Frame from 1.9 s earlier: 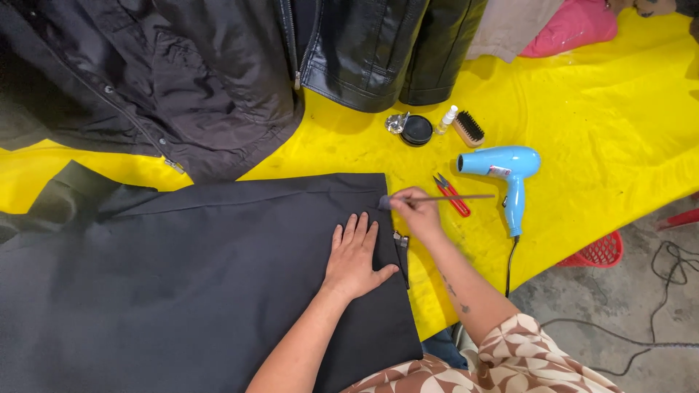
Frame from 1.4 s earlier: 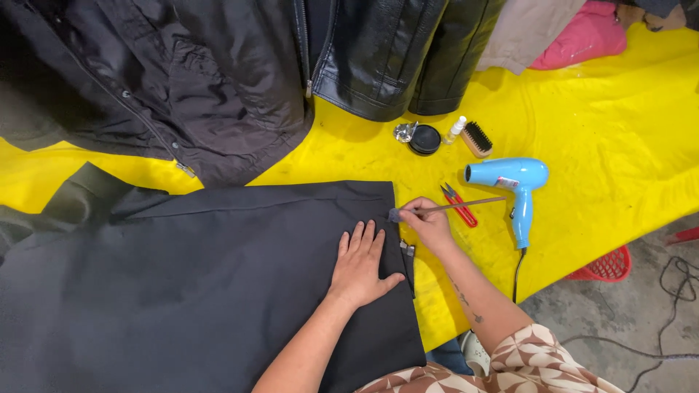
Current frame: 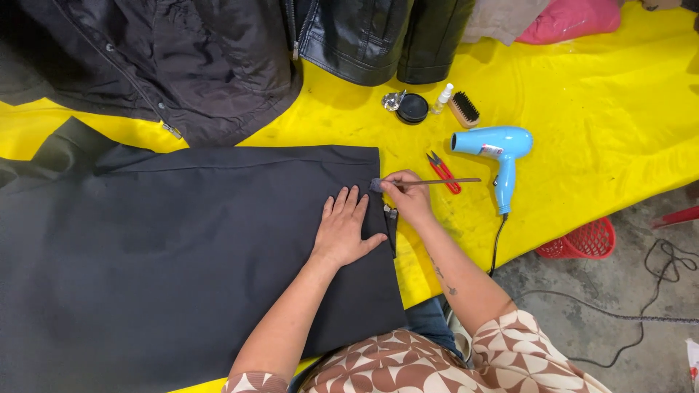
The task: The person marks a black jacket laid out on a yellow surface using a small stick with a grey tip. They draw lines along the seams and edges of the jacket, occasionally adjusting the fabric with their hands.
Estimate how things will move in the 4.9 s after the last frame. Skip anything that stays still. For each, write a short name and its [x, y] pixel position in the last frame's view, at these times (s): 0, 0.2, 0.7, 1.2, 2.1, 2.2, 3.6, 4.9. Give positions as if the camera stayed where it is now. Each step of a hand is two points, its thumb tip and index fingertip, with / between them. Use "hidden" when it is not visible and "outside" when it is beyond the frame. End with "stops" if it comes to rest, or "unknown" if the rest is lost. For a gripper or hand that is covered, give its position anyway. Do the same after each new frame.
thin wooden stick with grey tip: [426, 182] [434, 185] [432, 185] [429, 177] [427, 166] [424, 165] [415, 178] [427, 170]
right hand: [382, 183]/[385, 181] [386, 192]/[389, 192] [384, 192]/[388, 190] [386, 185]/[389, 187] [384, 178]/[390, 181] [381, 179]/[387, 181] [380, 197]/[388, 194] [390, 179]/[396, 178]

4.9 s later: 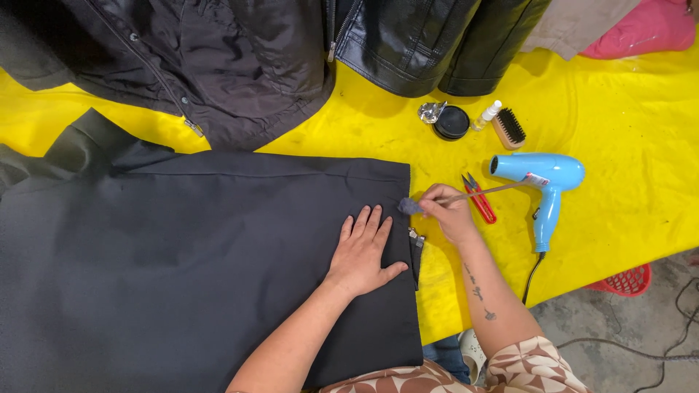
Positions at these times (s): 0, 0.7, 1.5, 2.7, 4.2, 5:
thin wooden stick with grey tip: [461, 196] [455, 201] [450, 199] [456, 196] [445, 196] [458, 191]
right hand: [418, 201]/[425, 201] [409, 205]/[412, 203] [405, 216]/[412, 212] [410, 199]/[422, 202] [406, 207]/[420, 214] [423, 192]/[425, 202]

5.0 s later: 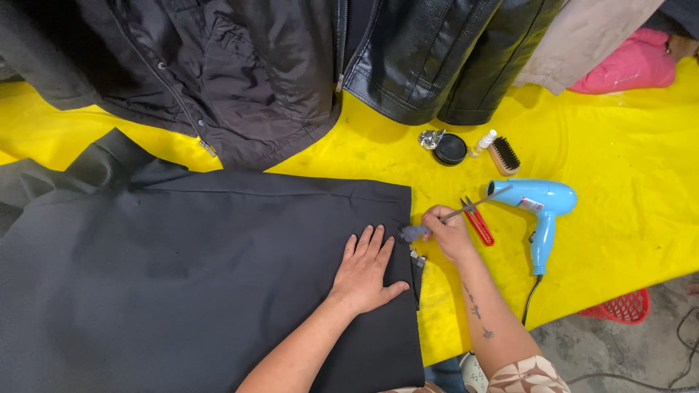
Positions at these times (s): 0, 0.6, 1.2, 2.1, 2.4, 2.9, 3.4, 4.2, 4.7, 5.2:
right hand: [422, 213]/[424, 224] [416, 215]/[421, 226] [409, 223]/[418, 225] [417, 225]/[421, 222] [413, 238]/[420, 233] [413, 233]/[419, 229] [415, 226]/[419, 223] [419, 215]/[421, 215] [419, 223]/[421, 225] [415, 226]/[416, 227]

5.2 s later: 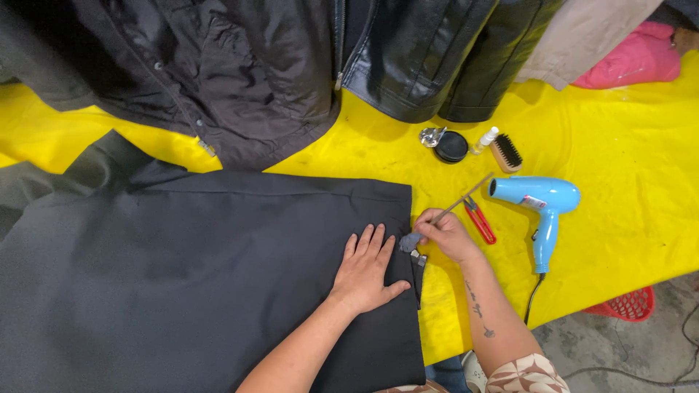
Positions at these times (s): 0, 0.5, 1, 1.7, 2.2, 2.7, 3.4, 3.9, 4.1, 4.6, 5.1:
thin wooden stick with grey tip: [448, 210] [449, 225] [459, 222] [457, 221] [449, 225] [456, 219] [461, 215] [465, 214] stops
right hand: [417, 224]/[417, 225] [409, 249]/[420, 242] [408, 234]/[417, 229] [416, 244]/[424, 240] [409, 259]/[419, 253] [411, 234]/[419, 232] [418, 222]/[426, 219] [417, 226]/[425, 225] [418, 217]/[423, 215] stops

